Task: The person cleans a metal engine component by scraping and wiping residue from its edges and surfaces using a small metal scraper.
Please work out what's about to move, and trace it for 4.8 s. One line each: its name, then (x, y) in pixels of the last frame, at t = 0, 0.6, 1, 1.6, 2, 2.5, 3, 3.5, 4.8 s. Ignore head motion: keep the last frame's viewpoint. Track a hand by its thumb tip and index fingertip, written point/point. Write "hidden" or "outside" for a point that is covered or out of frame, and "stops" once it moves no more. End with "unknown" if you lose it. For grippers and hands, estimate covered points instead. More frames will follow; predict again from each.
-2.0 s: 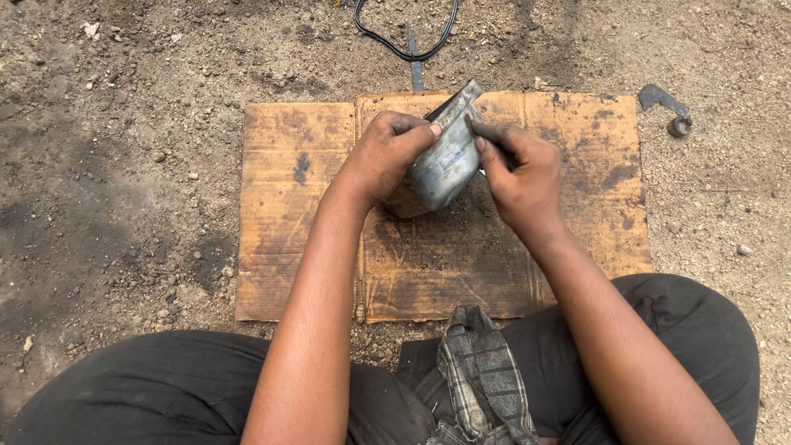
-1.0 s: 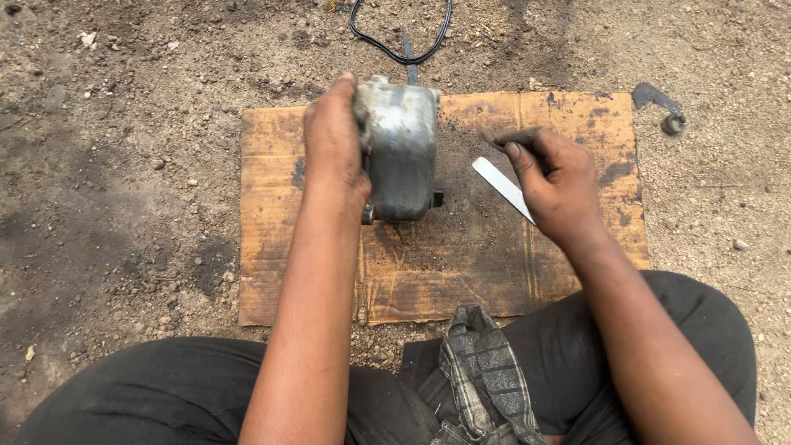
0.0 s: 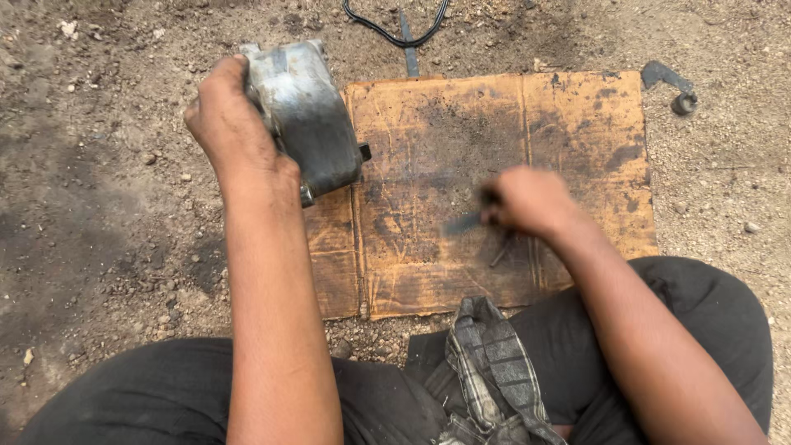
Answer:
grey metal engine cover: (305, 119) (307, 111) (318, 105) (243, 33) (165, 59) (192, 74) (77, 77) (288, 85) (340, 84)
stained cardboard sheet: (442, 198) (442, 198) (446, 201) outside (574, 32) (554, 28) (463, 167) (426, 223) (432, 74)
flat silver scraper blade: (465, 224) (762, 150) stops
left hand: (241, 65)/(258, 66) (238, 53)/(252, 57) (251, 48)/(259, 70) (109, 15)/outside outside (31, 66)/(53, 21) outside/(11, 4) outside/(228, 7) (284, 8)/(293, 36)
right hand: (487, 211)/(491, 205) (581, 121)/(652, 69) (505, 108)/(513, 59) outside outside outside unknown

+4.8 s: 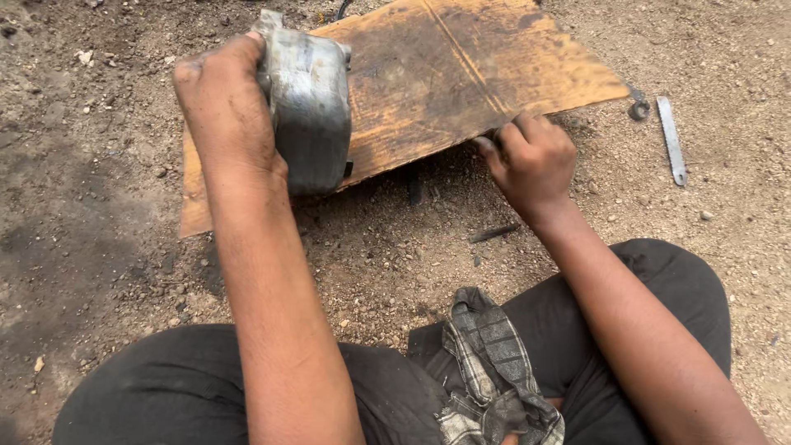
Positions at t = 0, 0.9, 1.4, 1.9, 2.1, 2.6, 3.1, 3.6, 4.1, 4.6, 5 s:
grey metal engine cover: (307, 109) (304, 106) (331, 125) (402, 154) (406, 169) (432, 149) (432, 149) (438, 149) (450, 153) (456, 148) (453, 156)
stained cardboard sheet: (395, 99) (379, 100) (380, 113) (389, 177) stops
small dark roll of sandpaper: (494, 232) hidden hidden (470, 153) (495, 132) (501, 117) (479, 127) (480, 140) (492, 120) (503, 110) (492, 124)
left hand: (249, 38)/(258, 65) (250, 41)/(259, 64) (284, 62)/(286, 81) (383, 111)/(390, 120) (393, 121)/(394, 138) (413, 135)/(417, 141) (425, 127)/(402, 126) (425, 135)/(419, 134) (440, 138)/(436, 147) (448, 141)/(419, 139) (446, 139)/(427, 149)
right hand: (477, 146)/(499, 142) (460, 183)/(461, 163) (453, 204)/(452, 197) (476, 176)/(461, 157) (491, 150)/(484, 113) (485, 140)/(488, 131) (467, 158)/(470, 145) (469, 161)/(468, 157) (478, 139)/(479, 144) (491, 132)/(495, 137) (481, 147)/(488, 148)

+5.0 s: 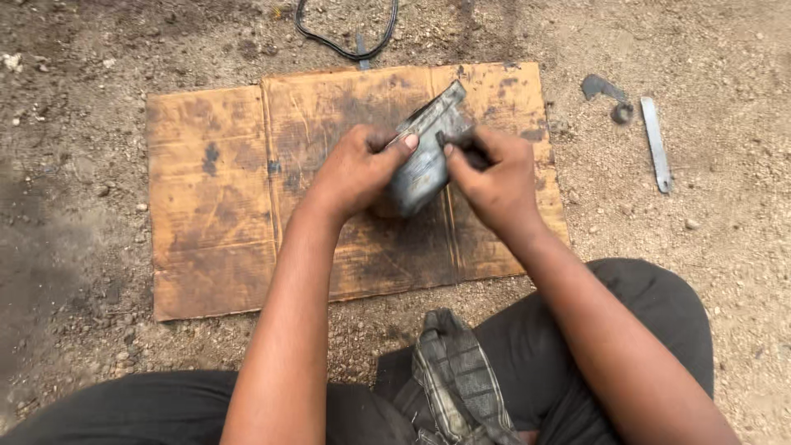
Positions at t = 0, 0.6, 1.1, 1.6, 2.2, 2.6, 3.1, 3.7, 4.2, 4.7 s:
grey metal engine cover: (426, 155) (422, 149) (427, 175) (416, 172) (421, 172) (417, 168) (425, 159) (424, 152) (430, 161) (432, 160)
small dark roll of sandpaper: (444, 141) (430, 133) (446, 124) (451, 149) (439, 159) (422, 176) (417, 159) (417, 162) (452, 131) (412, 184)
left hand: (417, 137)/(400, 147) (412, 123)/(400, 141) (427, 149)/(412, 156) (409, 139)/(403, 147) (411, 138)/(406, 146) (410, 135)/(406, 143) (407, 133)/(404, 144) stops
right hand: (457, 144)/(465, 145) (434, 168)/(438, 146) (452, 142)/(448, 117) (446, 157)/(448, 146) (456, 173)/(435, 147) (434, 188)/(431, 146) (408, 217)/(421, 168) (401, 213)/(423, 153) (447, 138)/(446, 126) (421, 186)/(429, 145)

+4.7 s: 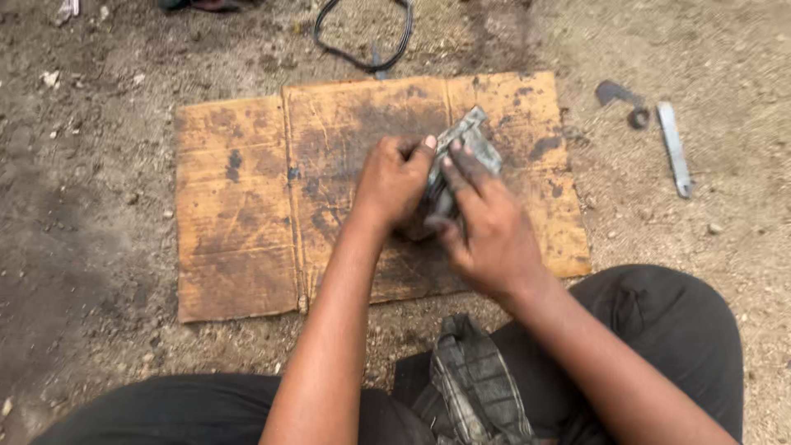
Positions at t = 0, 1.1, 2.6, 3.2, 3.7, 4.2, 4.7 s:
grey metal engine cover: (455, 167) (452, 159) (441, 165) (442, 162) (444, 163) (450, 173) (441, 160)
small dark roll of sandpaper: (439, 192) hidden (422, 183) (421, 175) (459, 131) (490, 143) (431, 158)
left hand: (429, 135)/(425, 140) (432, 129)/(429, 143) (423, 132)/(424, 148) (426, 124)/(436, 137) (426, 121)/(426, 132) (408, 118)/(411, 129) (403, 111)/(406, 126)
right hand: (448, 193)/(454, 153) (474, 137)/(469, 126) (438, 212)/(443, 158) (423, 217)/(438, 152) (460, 163)/(469, 126) (489, 157)/(484, 148) (450, 187)/(447, 152)

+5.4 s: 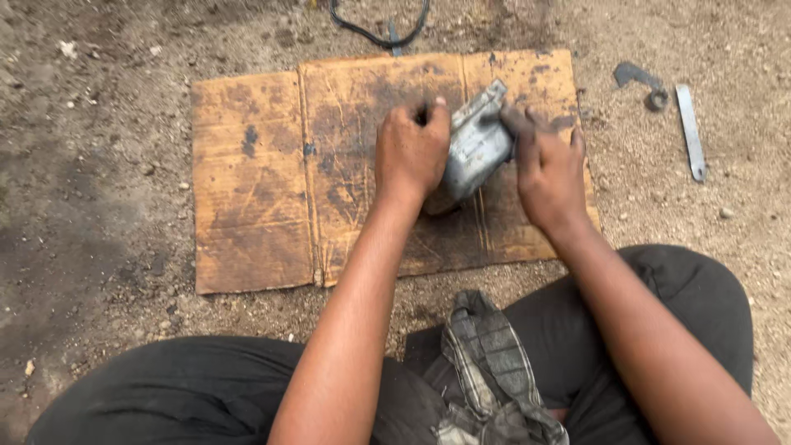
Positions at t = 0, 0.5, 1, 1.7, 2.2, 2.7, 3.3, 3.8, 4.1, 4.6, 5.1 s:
grey metal engine cover: (472, 148) (468, 144) (465, 140) (448, 157) (453, 146) (450, 148) (460, 148) (470, 126) (467, 133) (464, 143) (470, 133)
small dark roll of sandpaper: (494, 119) (492, 120) (490, 122) (478, 146) (466, 140) (457, 168) (456, 178) (465, 157) (470, 144) (475, 160) (460, 190)
left hand: (432, 99)/(434, 115) (432, 81)/(439, 100) (428, 80)/(438, 112) (428, 92)/(427, 106) (424, 86)/(428, 118) (413, 84)/(416, 104) (418, 77)/(416, 121) (432, 82)/(426, 124) (434, 80)/(439, 140) (424, 83)/(428, 153) (426, 83)/(427, 138)
right hand: (519, 130)/(496, 117) (500, 127)/(487, 114) (502, 136)/(495, 123) (487, 162)/(491, 155) (471, 170)/(475, 131) (472, 188)/(481, 139) (459, 195)/(481, 135) (440, 203)/(443, 168) (470, 167)/(487, 136) (467, 163)/(481, 141) (448, 181)/(460, 145)

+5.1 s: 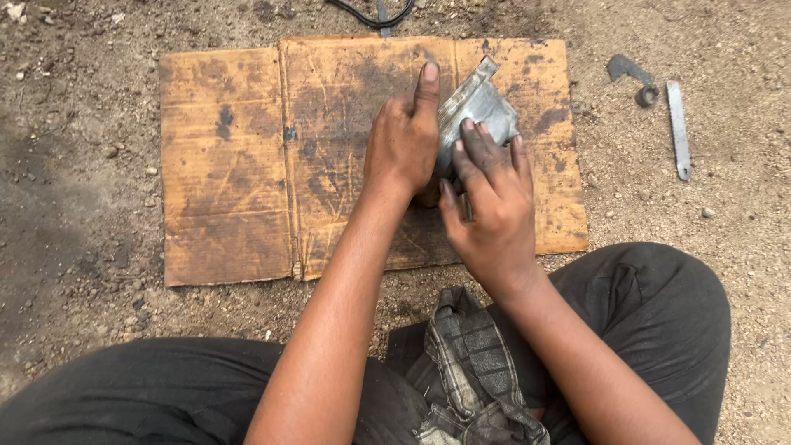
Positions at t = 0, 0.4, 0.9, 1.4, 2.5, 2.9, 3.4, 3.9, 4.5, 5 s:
grey metal engine cover: (472, 126) (468, 122) (472, 121) (479, 120) (479, 113) (485, 109) (484, 107) (482, 102) (486, 105) (483, 108)
small dark roll of sandpaper: (460, 188) (482, 137) (484, 138) (504, 106) (505, 118) (500, 134) (508, 116) (501, 112) (498, 146) (500, 120)
left hand: (428, 69)/(425, 128) (445, 73)/(442, 138) (446, 75)/(445, 132) (473, 83)/(445, 105) (481, 100)/(457, 112) (472, 108)/(457, 111) (472, 106)/(457, 109) (473, 109)/(455, 110) (470, 107)/(454, 105) (468, 114)/(453, 114)
right hand: (446, 178)/(462, 140) (480, 143)/(486, 110) (475, 148)/(483, 117) (495, 115)/(499, 82) (504, 132)/(505, 120) (498, 151)/(499, 137) (512, 126)/(513, 114) (500, 128)/(507, 127) (497, 145)/(506, 149) (498, 132)/(507, 135)

